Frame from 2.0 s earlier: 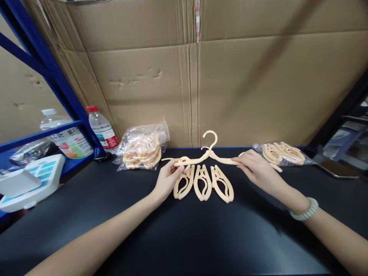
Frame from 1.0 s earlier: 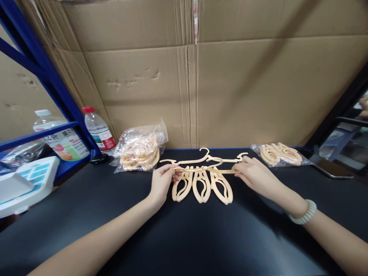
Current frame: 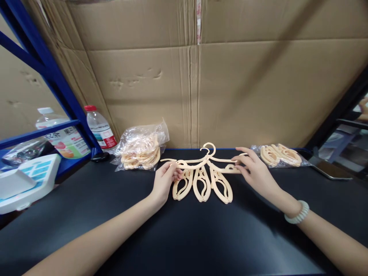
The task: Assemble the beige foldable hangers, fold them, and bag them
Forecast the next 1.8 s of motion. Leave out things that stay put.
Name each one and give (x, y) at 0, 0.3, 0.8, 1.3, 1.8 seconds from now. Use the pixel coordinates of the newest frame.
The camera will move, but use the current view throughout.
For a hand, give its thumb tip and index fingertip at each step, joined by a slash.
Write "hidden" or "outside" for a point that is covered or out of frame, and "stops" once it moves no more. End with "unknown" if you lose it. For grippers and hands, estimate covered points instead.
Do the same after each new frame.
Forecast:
beige foldable hanger: (207, 159) (206, 157) (207, 155) (210, 191) (208, 191)
left hand: (179, 163)/(180, 168) (179, 163)/(178, 166) (187, 166)/(184, 168) (194, 172)/(194, 176) (199, 177)/(200, 178)
right hand: (239, 164)/(233, 163) (229, 173)/(229, 166) (243, 157)/(242, 159) (229, 170)/(224, 172) (215, 194)/(207, 189)

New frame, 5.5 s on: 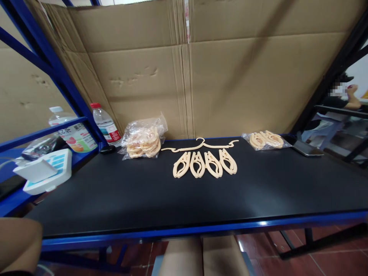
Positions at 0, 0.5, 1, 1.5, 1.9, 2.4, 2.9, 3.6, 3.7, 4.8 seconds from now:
beige foldable hanger: (202, 145) (202, 145) (202, 145) (201, 142) (212, 126) (198, 148) (199, 152) (195, 146) (200, 158) (204, 174)

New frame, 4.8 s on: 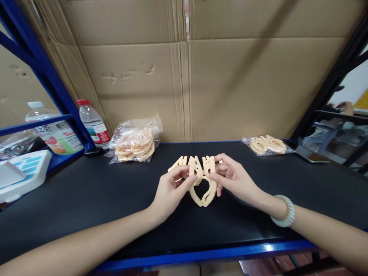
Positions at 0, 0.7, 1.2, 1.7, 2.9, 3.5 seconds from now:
beige foldable hanger: (202, 182) (199, 190) (202, 188) (201, 188) (245, 168) (243, 172)
left hand: (197, 178)/(197, 173) (199, 182)/(201, 178) (198, 181)/(201, 179) (199, 179)/(200, 180) (190, 188)/(196, 177) (191, 194)/(197, 184)
right hand: (208, 174)/(211, 164) (207, 178)/(207, 168) (207, 180)/(208, 171) (210, 177)/(204, 170) (239, 158)/(244, 159) (232, 159)/(234, 157)

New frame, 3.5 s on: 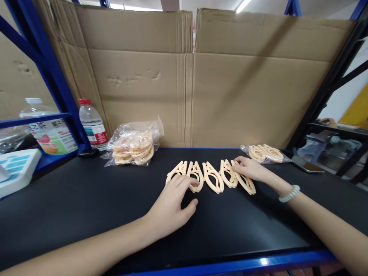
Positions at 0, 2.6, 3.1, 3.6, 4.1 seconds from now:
beige foldable hanger: (244, 179) (227, 158) stops
beige foldable hanger: (213, 178) (198, 162) stops
clear plastic bag: (138, 133) (138, 133) (138, 133) (138, 133) (144, 138)
right hand: (233, 166)/(235, 164) (199, 168)/(196, 158) (199, 169)/(197, 159) (199, 168)/(197, 159) (202, 165)/(199, 160)

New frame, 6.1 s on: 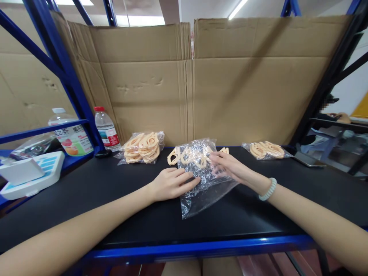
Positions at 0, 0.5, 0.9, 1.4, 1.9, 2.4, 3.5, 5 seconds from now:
beige foldable hanger: (224, 153) (224, 153) (224, 153) (223, 157) (231, 166) (228, 159) (220, 204) (210, 232)
clear plastic bag: (205, 178) (206, 180) (208, 186) (219, 188) (217, 185) (207, 184) (206, 180) (197, 194)
left hand: (190, 183)/(199, 180) (186, 179)/(200, 180) (184, 181)/(203, 187) (194, 178)/(203, 169) (201, 194)/(209, 183) (191, 189)/(196, 196) (191, 201)/(206, 203) (185, 235)/(209, 196)
right hand: (209, 157)/(209, 157) (217, 152)/(219, 157) (217, 156)/(219, 162) (236, 159)/(220, 151) (245, 169)/(234, 164) (238, 154)/(234, 153) (244, 221)/(229, 218) (220, 245)/(219, 245)

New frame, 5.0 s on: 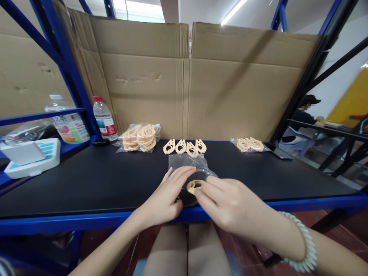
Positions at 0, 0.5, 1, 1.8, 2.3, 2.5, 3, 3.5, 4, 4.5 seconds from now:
beige foldable hanger: (201, 146) (201, 146) (201, 146) (201, 146) (201, 146) (200, 146) (211, 153) (214, 160) (181, 182) (180, 181)
beige foldable hanger: (196, 186) (203, 167) (199, 165) (201, 166) stops
clear plastic bag: (189, 170) (187, 169) (187, 173) (191, 174) (193, 177) (194, 176) (192, 177) (192, 178) (188, 170) (189, 173)
left hand: (178, 201)/(197, 173) (175, 204)/(198, 176) (175, 203)/(201, 177) (178, 195)/(190, 182) (177, 191)/(188, 184) (174, 190)/(186, 185) (170, 190)/(185, 185) (172, 192)/(186, 180) (171, 196)/(185, 174) (171, 196)/(186, 175)
right hand: (202, 197)/(202, 200) (198, 180)/(196, 179) (202, 175)/(202, 176) (220, 183)/(212, 181) (219, 171)/(212, 177) (208, 144)/(199, 144) (220, 154)/(211, 151) (229, 163)/(220, 161) (186, 192)/(178, 180) (186, 197)/(177, 196)

